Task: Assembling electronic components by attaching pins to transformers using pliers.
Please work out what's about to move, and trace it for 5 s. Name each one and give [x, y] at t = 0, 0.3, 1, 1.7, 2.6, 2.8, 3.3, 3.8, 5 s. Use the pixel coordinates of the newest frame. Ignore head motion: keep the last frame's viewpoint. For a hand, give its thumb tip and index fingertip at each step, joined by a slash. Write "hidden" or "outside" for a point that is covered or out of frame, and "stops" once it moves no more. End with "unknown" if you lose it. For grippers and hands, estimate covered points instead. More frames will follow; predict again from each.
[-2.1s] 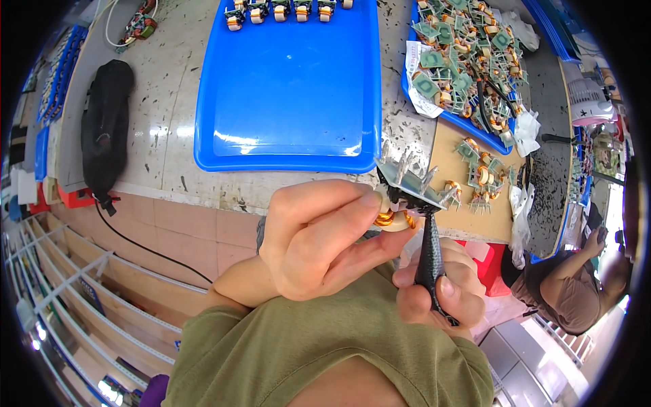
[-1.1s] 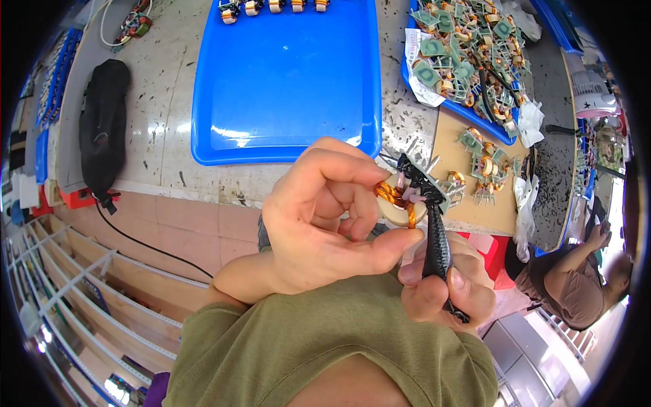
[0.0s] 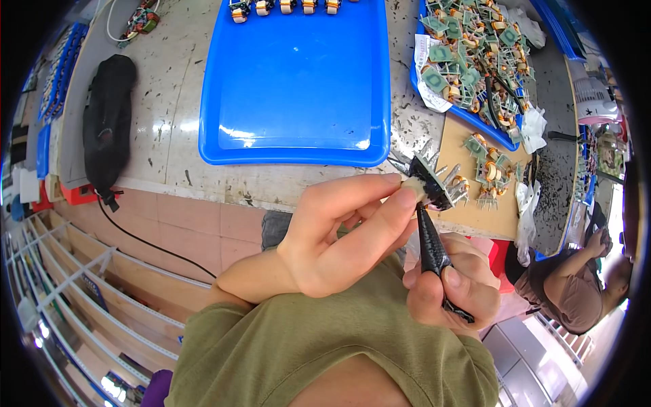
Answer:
copper coil transformer on green pin board: [424, 187] [425, 187] [429, 189] [427, 188] [431, 184] [431, 184] [433, 184] [433, 185] [366, 30]
black cone-shaped glue bag: [433, 255] [435, 255] [442, 258] [437, 258] [435, 252] [437, 252] [440, 250] [440, 252] [460, 253]
left hand: [392, 211]/[406, 190] [393, 208]/[405, 192] [405, 227]/[414, 203] [403, 220]/[414, 198] [397, 172]/[430, 205] [402, 176]/[431, 207] [404, 181]/[432, 205] [404, 179]/[431, 206] [362, 56]/[351, 35]
right hand: [390, 284]/[445, 275] [391, 286]/[443, 276] [400, 284]/[446, 279] [401, 284]/[446, 279] [394, 274]/[449, 272] [398, 272]/[449, 272] [402, 270]/[452, 269] [407, 270]/[452, 271] [434, 277]/[479, 273]

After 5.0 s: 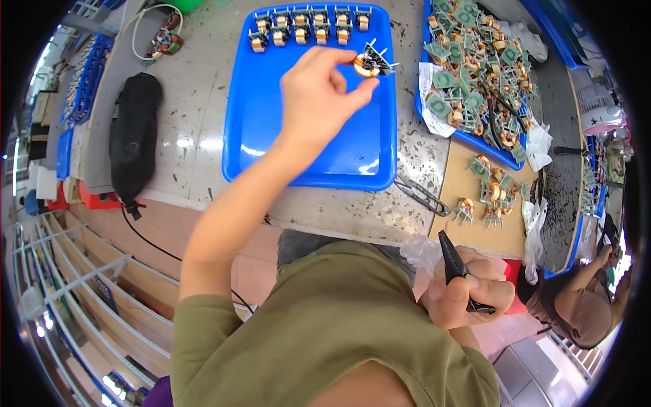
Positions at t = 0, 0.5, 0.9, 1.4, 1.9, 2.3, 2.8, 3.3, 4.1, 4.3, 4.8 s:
copper coil transformer on green pin board: [371, 62] [372, 41] [361, 40] stops
copper coil transformer on green pin board: [464, 210] [464, 210] [464, 210] [464, 210] [464, 194] [447, 199] [402, 175] [414, 190] [421, 207] stops
black cone-shaped glue bag: [455, 269] [467, 254] [485, 238] [541, 278] [516, 249] [509, 227] [482, 202] [450, 256] [440, 255] stops
blue plastic tray with rows of transformers: [310, 94] [310, 94] [310, 94] [298, 78] [297, 90] stops
left hand: [369, 87]/[358, 68] [364, 60]/[369, 52] [399, 112]/[395, 95] [385, 140]/[387, 131] [444, 195]/[469, 194] [437, 224]/[444, 181] [393, 204]/[391, 163] [399, 222]/[393, 186] [412, 247]/[395, 197] stops
right hand: [431, 291]/[472, 287] [444, 270]/[481, 267] [479, 259]/[492, 244] [552, 287]/[563, 277] [523, 261]/[524, 237] [511, 241]/[514, 219] [505, 229]/[493, 180] [421, 277]/[463, 257] [413, 273]/[449, 262] stops

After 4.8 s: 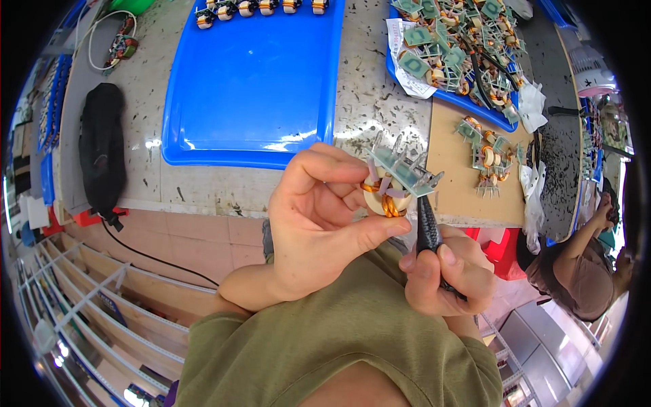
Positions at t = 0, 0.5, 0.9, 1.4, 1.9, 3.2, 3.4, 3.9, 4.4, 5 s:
copper coil transformer on green pin board: [397, 183] [396, 184] [397, 183] [397, 183] [405, 179] [412, 193] stops
black cone-shaped glue bag: [428, 237] [430, 241] [428, 241] [427, 240] [426, 237] [425, 252] stops
left hand: [392, 231]/[360, 176] [393, 231]/[360, 175] [396, 231]/[361, 174] [394, 231]/[361, 171] [389, 212]/[380, 171] [385, 210]/[400, 181] [385, 211]/[406, 185] [387, 202]/[413, 196] [381, 203]/[411, 201] [380, 209]/[409, 196]
right hand: [397, 262]/[437, 251] [394, 267]/[435, 255] [394, 267]/[432, 257] [398, 264]/[437, 256] [391, 261]/[437, 255] [387, 276]/[437, 270] [388, 279]/[439, 271] [389, 284]/[436, 277] [390, 284]/[438, 277] [390, 276]/[437, 274]

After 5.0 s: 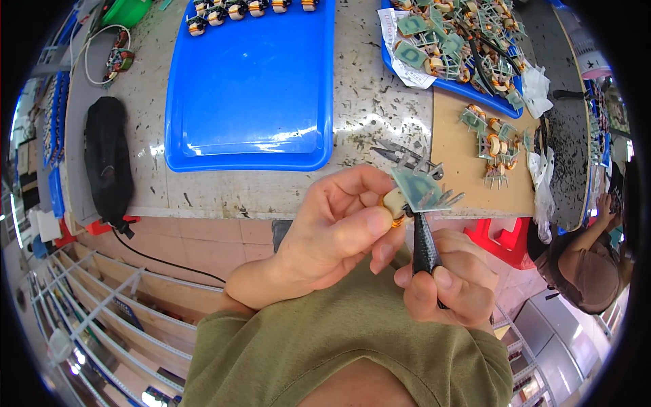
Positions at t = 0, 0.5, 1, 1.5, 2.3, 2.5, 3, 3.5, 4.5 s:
copper coil transformer on green pin board: [411, 196] [408, 198] [408, 198] [405, 196] [405, 205] [403, 205] [412, 187] [440, 191] [411, 192]
black cone-shaped glue bag: [425, 254] [430, 255] [435, 257] [432, 256] [440, 258] [439, 259] [476, 257] [505, 186] [443, 246]
left hand: [376, 211]/[410, 192] [376, 210]/[410, 197] [371, 206]/[407, 195] [367, 200]/[410, 195] [374, 230]/[387, 191] [371, 232]/[385, 193] [364, 187]/[404, 189] [405, 186]/[422, 188] [387, 210]/[380, 217]
right hand: [393, 276]/[439, 274] [396, 278]/[443, 277] [400, 279]/[447, 275] [398, 281]/[443, 275] [399, 282]/[448, 278] [402, 283]/[451, 279] [445, 279]/[482, 261] [470, 198]/[507, 187] [406, 269]/[456, 275]

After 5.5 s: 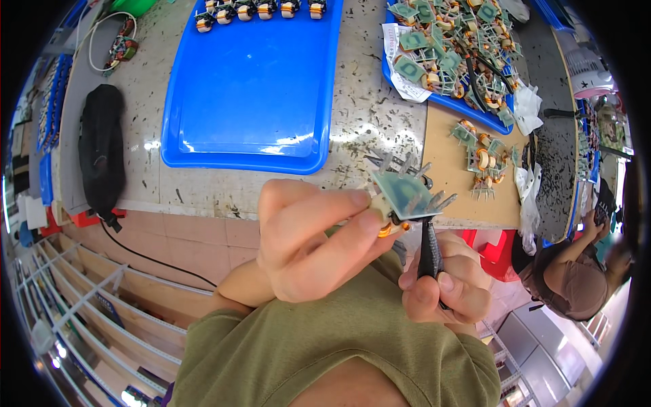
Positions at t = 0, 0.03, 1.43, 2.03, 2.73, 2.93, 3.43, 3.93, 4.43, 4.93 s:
copper coil transformer on green pin board: [399, 201] [399, 200] [406, 201] [406, 200] [410, 191] [404, 191] [405, 199] [392, 157] [394, 169] [389, 175]
black cone-shaped glue bag: [430, 257] [430, 258] [434, 257] [427, 256] [453, 262] [433, 256] [433, 259] [508, 243] [506, 231] [479, 236]
left hand: [384, 214]/[376, 219] [386, 216]/[376, 216] [399, 240]/[371, 184] [400, 250]/[378, 181] [404, 235]/[379, 173] [398, 225]/[373, 181] [395, 223]/[384, 212] [383, 202]/[361, 135] [374, 215]/[367, 151] [345, 181]/[394, 176]
right hand: [398, 282]/[442, 281] [398, 282]/[443, 281] [398, 281]/[443, 280] [397, 282]/[443, 275] [406, 286]/[459, 270] [393, 280]/[448, 277] [389, 277]/[441, 282] [508, 298]/[512, 245] [511, 261]/[529, 225] [457, 256]/[496, 240]

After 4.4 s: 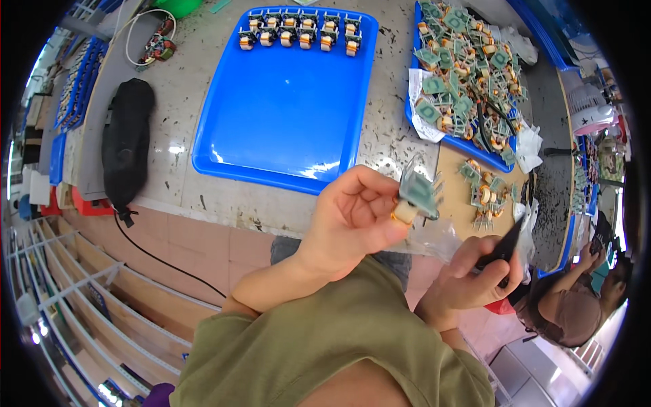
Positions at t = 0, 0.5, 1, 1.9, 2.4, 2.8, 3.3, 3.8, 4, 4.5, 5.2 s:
copper coil transformer on green pin board: [415, 197] [411, 202] [413, 207] [420, 203] [418, 213] [416, 214] [417, 213] [417, 212] [416, 211] [421, 218] [424, 220]
black cone-shaped glue bag: [501, 253] [479, 255] [478, 244] [448, 273] [431, 257] [435, 259] [439, 262] [437, 261] [433, 260] [432, 263] [428, 267]
left hand: [397, 233]/[395, 181] [379, 204]/[413, 204] [386, 222]/[416, 198] [403, 235]/[397, 191] [412, 251]/[391, 199] [410, 255]/[389, 201] [405, 253]/[385, 200] [409, 253]/[386, 199] [408, 251]/[387, 199] [408, 237]/[402, 190] [408, 235]/[418, 207]
right hand: [505, 277]/[521, 248] [460, 272]/[492, 258] [462, 245]/[485, 239] [417, 279]/[458, 280] [407, 272]/[442, 263] [408, 276]/[442, 268] [408, 278]/[445, 274] [408, 277]/[445, 273] [407, 275]/[443, 273] [404, 275]/[441, 276] [402, 280]/[441, 278]

